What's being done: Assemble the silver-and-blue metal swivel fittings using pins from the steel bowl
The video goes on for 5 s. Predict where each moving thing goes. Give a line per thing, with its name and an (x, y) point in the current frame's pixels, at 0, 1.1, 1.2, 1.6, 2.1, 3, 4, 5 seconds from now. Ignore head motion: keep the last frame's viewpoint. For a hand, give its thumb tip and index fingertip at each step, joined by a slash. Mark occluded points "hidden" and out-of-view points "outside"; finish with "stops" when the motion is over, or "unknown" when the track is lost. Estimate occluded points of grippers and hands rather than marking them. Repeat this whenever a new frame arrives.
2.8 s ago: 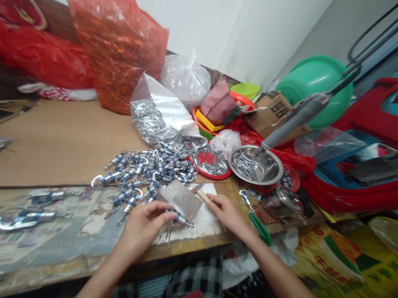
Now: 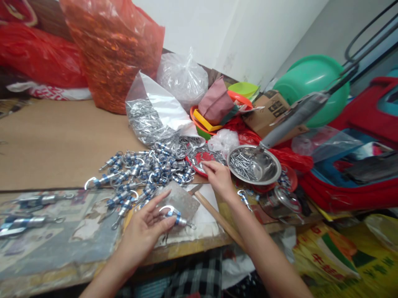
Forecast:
wooden-handled hammer: (223, 222) (223, 222) (223, 222) (223, 222) (223, 222) (227, 235) (227, 224) (227, 224)
left hand: (176, 214)/(169, 192) (174, 217)/(163, 188) (175, 216)/(163, 187) (175, 217)/(163, 188) (175, 217)/(163, 188) (175, 217)/(160, 187) (173, 212)/(177, 210) (174, 215)/(175, 203)
right hand: (202, 170)/(196, 168) (185, 211)/(175, 210) (184, 213)/(177, 214) (173, 210)/(170, 213) (208, 211)/(207, 202) (213, 230)/(196, 211) (206, 166)/(205, 164) (198, 178)/(194, 179)

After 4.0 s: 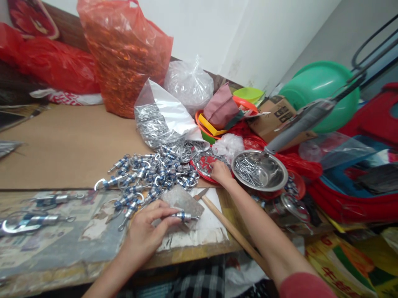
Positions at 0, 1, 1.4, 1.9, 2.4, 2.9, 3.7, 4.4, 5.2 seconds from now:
wooden-handled hammer: (231, 228) (231, 228) (231, 228) (231, 228) (231, 228) (231, 228) (231, 228) (233, 227) (226, 236)
silver-and-blue swivel hook fitting: (182, 215) (183, 217) (181, 216) (186, 223) (184, 224) (181, 221) (181, 222) (181, 222) (178, 224)
left hand: (178, 215)/(182, 213) (179, 219)/(180, 206) (179, 220)/(182, 206) (180, 221)/(183, 223) (181, 221)/(182, 217) (183, 219)/(171, 194) (180, 220)/(167, 192) (179, 219)/(166, 191) (173, 220)/(160, 191)
right hand: (210, 170)/(209, 168) (203, 182)/(199, 182) (187, 215)/(184, 213) (194, 234)/(189, 228) (190, 230)/(186, 225) (209, 170)/(205, 164) (177, 215)/(171, 215) (222, 216)/(220, 209) (220, 228)/(212, 209)

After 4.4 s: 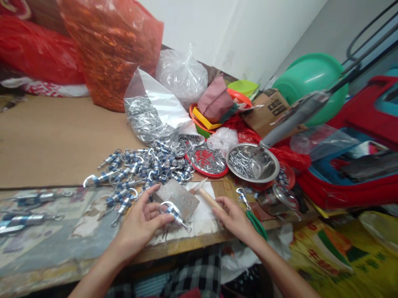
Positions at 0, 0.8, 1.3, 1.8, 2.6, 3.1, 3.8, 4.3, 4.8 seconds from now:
wooden-handled hammer: (227, 218) (220, 226) (228, 218) (225, 217) (234, 226) stops
silver-and-blue swivel hook fitting: hidden hidden hidden hidden (154, 197) (174, 204) (172, 209) (171, 217) (170, 219)
right hand: (217, 208)/(215, 201) (215, 219)/(207, 201) (221, 207)/(220, 199) (220, 204)/(217, 196) (201, 160)/(202, 158) (185, 183)/(191, 173) (181, 215)/(179, 206) (183, 222)/(170, 217) (184, 223)/(171, 221)

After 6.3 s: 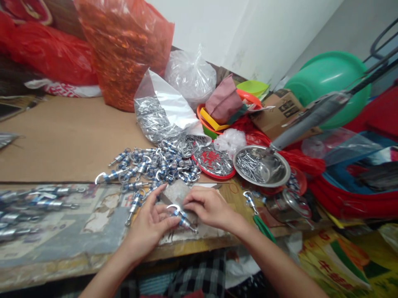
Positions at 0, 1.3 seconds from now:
right hand: (189, 206)/(184, 211) (229, 212)/(228, 204)

